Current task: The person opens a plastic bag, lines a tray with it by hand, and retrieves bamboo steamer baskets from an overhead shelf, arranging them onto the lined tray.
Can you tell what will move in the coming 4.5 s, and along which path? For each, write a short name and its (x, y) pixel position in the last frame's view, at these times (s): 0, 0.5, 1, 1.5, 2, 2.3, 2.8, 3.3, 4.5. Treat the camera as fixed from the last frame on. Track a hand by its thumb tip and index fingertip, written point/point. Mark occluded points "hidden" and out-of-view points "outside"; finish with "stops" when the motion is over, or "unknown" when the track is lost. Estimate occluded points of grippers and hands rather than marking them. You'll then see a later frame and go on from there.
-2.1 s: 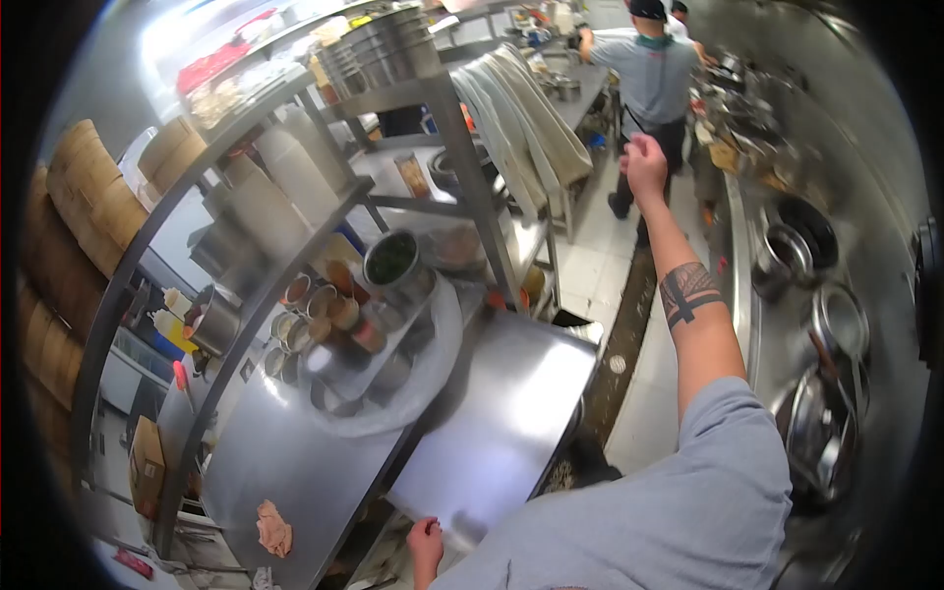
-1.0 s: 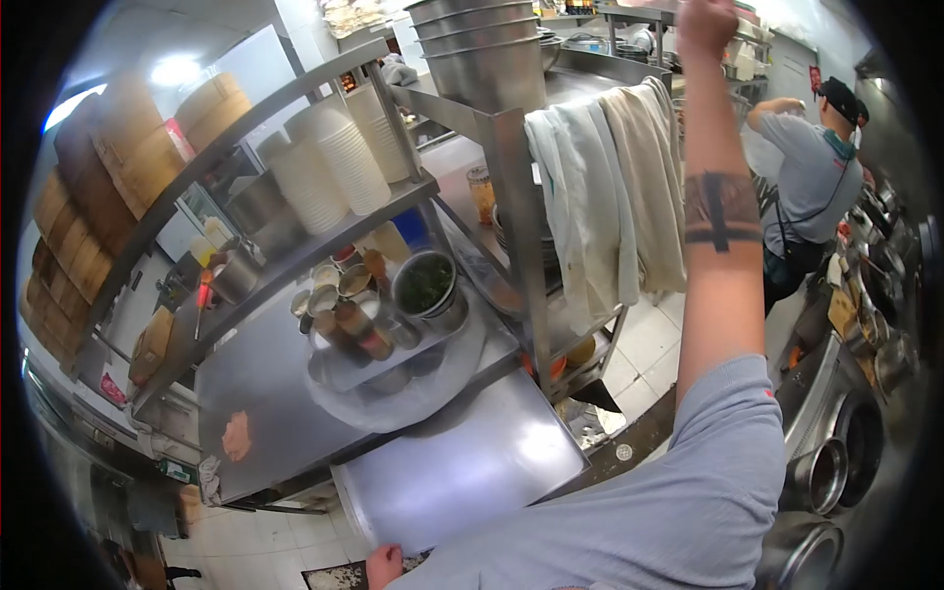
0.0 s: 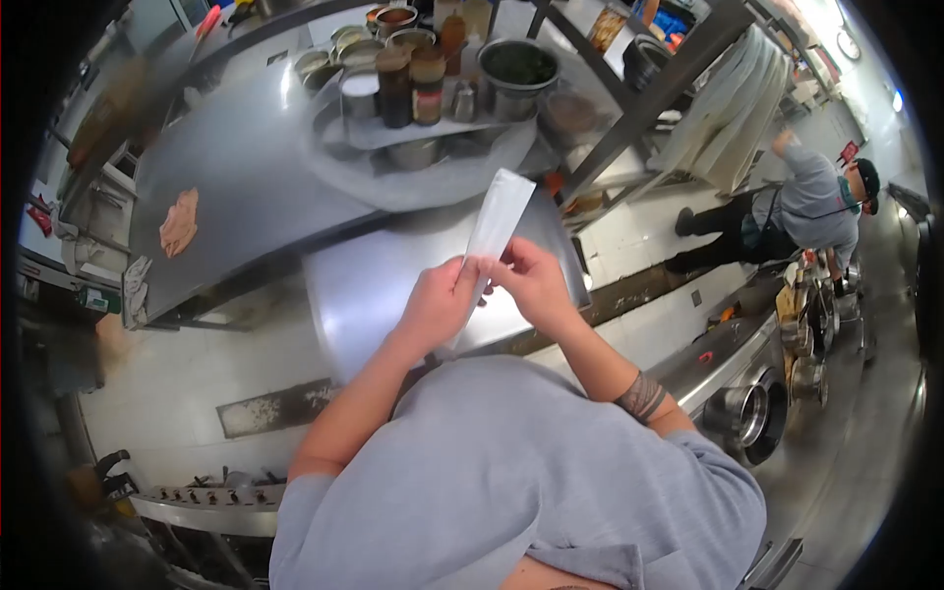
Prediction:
large translucent plastic bag: (493, 236) (400, 274) (344, 300) (204, 375) (121, 416) (106, 395) (90, 325) (98, 334) (83, 305)
left hand: (480, 262)/(487, 272) (363, 280)/(358, 301) (281, 290)/(297, 289) (95, 442)/(100, 416) unknown
right hand: (487, 264)/(485, 245) (396, 301)/(399, 277) (376, 308)/(372, 283) (328, 302)/(323, 294) (288, 329)/(294, 318) (148, 322)/(175, 315) (91, 247)/(89, 232) (73, 232)/(80, 221) (94, 279)/(96, 259)

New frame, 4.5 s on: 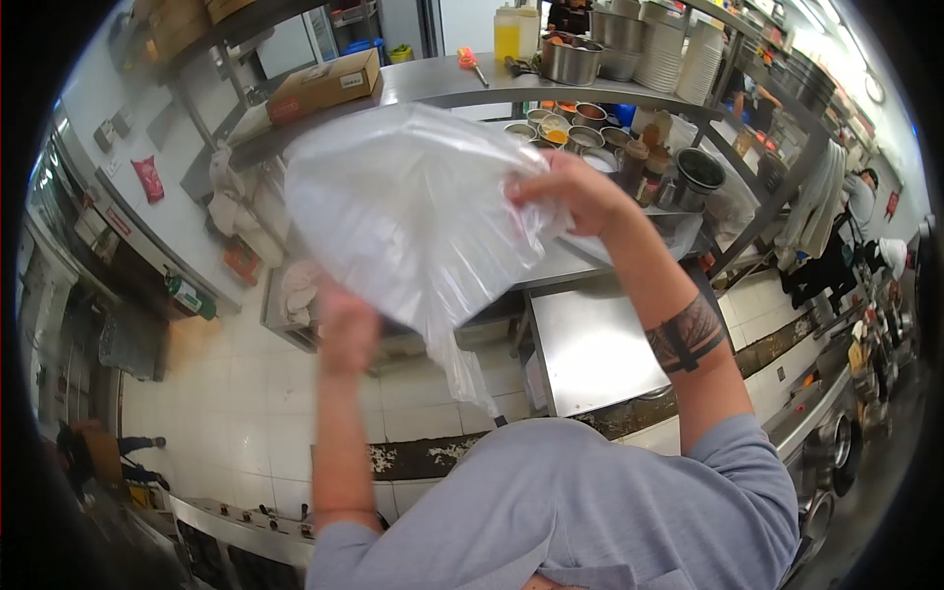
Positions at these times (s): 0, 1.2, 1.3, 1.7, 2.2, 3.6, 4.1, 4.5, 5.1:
large translucent plastic bag: (420, 221) (484, 326) (485, 319) (503, 350) (440, 333) (447, 345) (482, 355) (466, 353) (465, 361)
left hand: (332, 289)/(338, 247) (377, 338)/(385, 329) (340, 343)/(344, 339) (459, 356)/(454, 315) (397, 321)/(407, 321) (343, 340)/(353, 332) (439, 400)/(437, 382) (356, 354)/(360, 344) (370, 381)/(368, 372)
right hand: (513, 195)/(500, 181) (598, 256)/(584, 266) (605, 251)/(598, 266) (504, 298)/(500, 318) (448, 347)/(459, 328) (541, 298)/(534, 293) (550, 273)/(526, 290) (540, 342)/(535, 322) (564, 297)/(559, 296)

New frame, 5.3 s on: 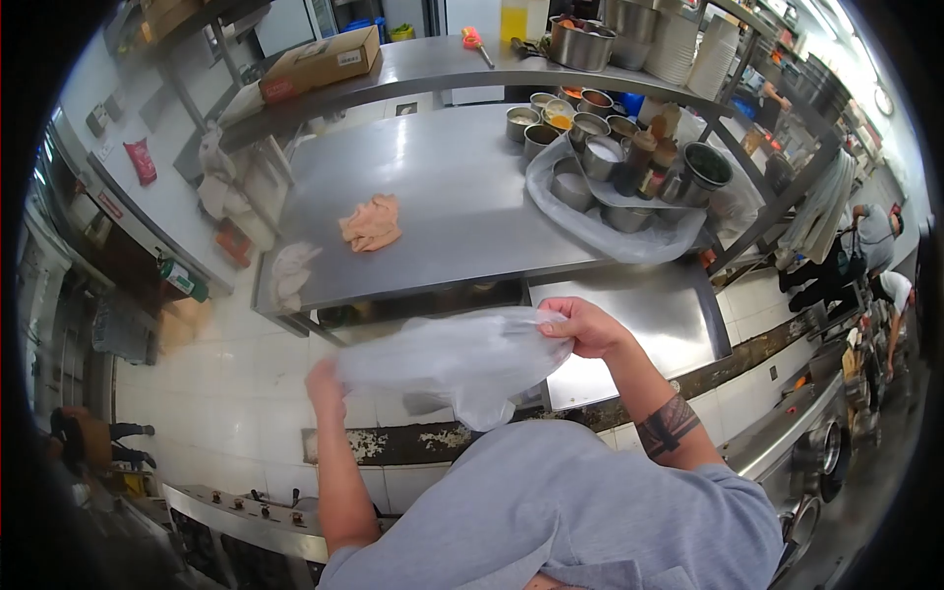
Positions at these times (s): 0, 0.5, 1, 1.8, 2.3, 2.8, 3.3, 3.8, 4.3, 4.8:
large translucent plastic bag: (460, 361) (459, 332) (458, 344) (452, 316) (465, 289) (445, 267) (431, 263) (478, 311) (527, 310) (548, 286)
left hand: (341, 367)/(342, 361) (272, 367)/(279, 362) (232, 371)/(231, 377) (337, 313)/(341, 291) (329, 318)/(323, 285) (276, 317)/(277, 264) (262, 269)/(271, 253) (515, 475)/(501, 388) (376, 445)/(403, 452) (453, 342)/(461, 334)
right hand: (541, 328)/(539, 323) (608, 264)/(601, 256) (654, 241)/(652, 232) (567, 272)/(553, 252) (593, 190)/(584, 187) (627, 173)/(614, 161) (616, 173)/(642, 138) (527, 253)/(516, 246) (604, 221)/(593, 208) (612, 224)/(600, 209)

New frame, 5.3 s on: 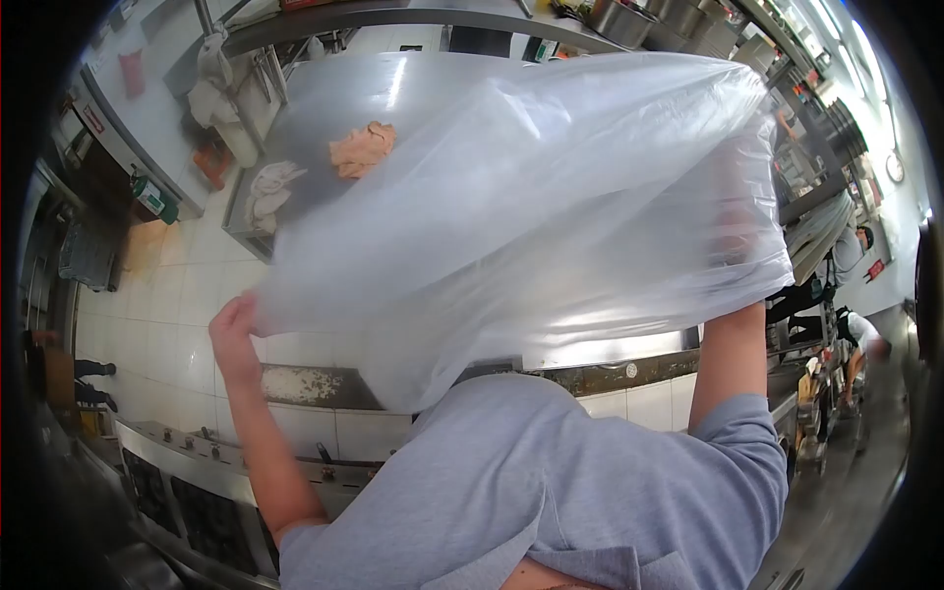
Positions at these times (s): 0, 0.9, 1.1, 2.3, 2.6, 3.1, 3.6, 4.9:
large translucent plastic bag: (531, 214) (538, 199) (566, 200) (394, 286) (401, 315) (347, 301) (379, 310) (333, 335)
left hand: (251, 297)/(262, 295) (394, 205)/(369, 163) (421, 262)/(412, 238) (265, 397)/(272, 379) (181, 371)/(187, 355) (187, 428)/(178, 413) (174, 408)/(183, 394) (226, 390)/(233, 404)
right hand: (704, 205)/(698, 187) (694, 184)/(687, 165) (702, 189)/(696, 170) (539, 309)/(530, 299) (528, 195)/(521, 181) (522, 313)/(506, 298) (517, 280)/(515, 252) (477, 424)/(480, 414)

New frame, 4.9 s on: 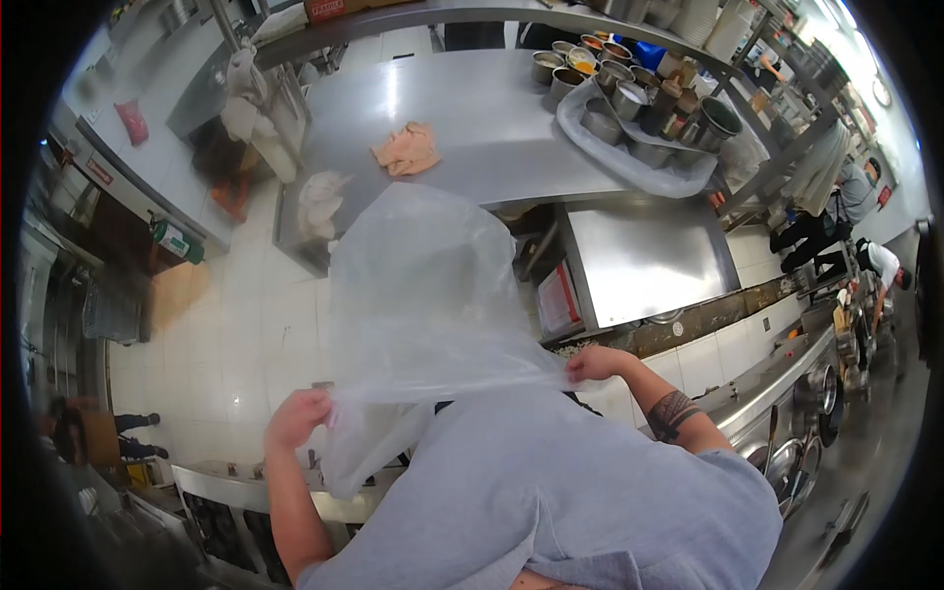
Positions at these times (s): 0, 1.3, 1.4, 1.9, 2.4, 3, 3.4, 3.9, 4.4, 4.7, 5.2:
large translucent plastic bag: (428, 317) (495, 297) (490, 295) (480, 310) (478, 284) (484, 290) (487, 262) (485, 274) (480, 286) (488, 292) (483, 253)
left hand: (321, 393)/(330, 407) (313, 330)/(315, 322) (324, 315)/(323, 304) (333, 347)/(343, 358) (286, 299)/(280, 296) (268, 350)/(278, 348) (329, 302)/(325, 297) (272, 327)/(282, 322) (360, 310)/(371, 307) (279, 331)/(288, 322) (352, 289)/(363, 286)
right hand: (572, 382)/(570, 374) (661, 302)/(649, 270) (647, 280)/(645, 269) (604, 316)/(596, 320) (667, 259)/(663, 241) (686, 299)/(675, 292) (635, 252)/(630, 245) (687, 265)/(678, 255) (584, 291)/(572, 294) (682, 281)/(667, 278) (598, 261)/(587, 262)

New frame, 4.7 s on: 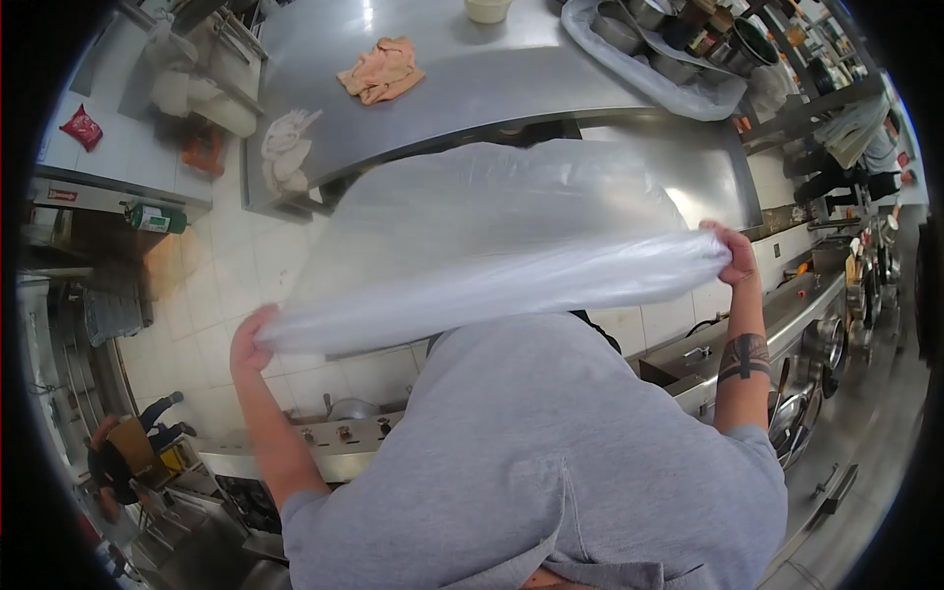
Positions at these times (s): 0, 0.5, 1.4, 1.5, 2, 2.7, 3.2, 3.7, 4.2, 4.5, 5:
large translucent plastic bag: (494, 248) (485, 190) (484, 222) (479, 239) (506, 217) (512, 247) (516, 238) (623, 211) (709, 162) (715, 158) (709, 172)
left hand: (264, 316)/(272, 301) (335, 248)/(347, 241) (350, 255)/(359, 247) (327, 265)/(342, 257) (300, 278)/(303, 264) (355, 261)/(367, 263) (307, 239)/(309, 223) (446, 208)/(461, 161) (601, 169)/(583, 96) (670, 148)/(663, 132) (684, 154)/(682, 126)
right hand: (718, 233)/(701, 225) (622, 196)/(608, 196) (607, 219)/(593, 215) (613, 241)/(597, 243) (709, 202)/(691, 186) (638, 218)/(620, 215) (699, 223)/(700, 197) (769, 220)/(779, 194) (781, 172)/(801, 146) (765, 161)/(767, 150) (745, 169)/(740, 168)

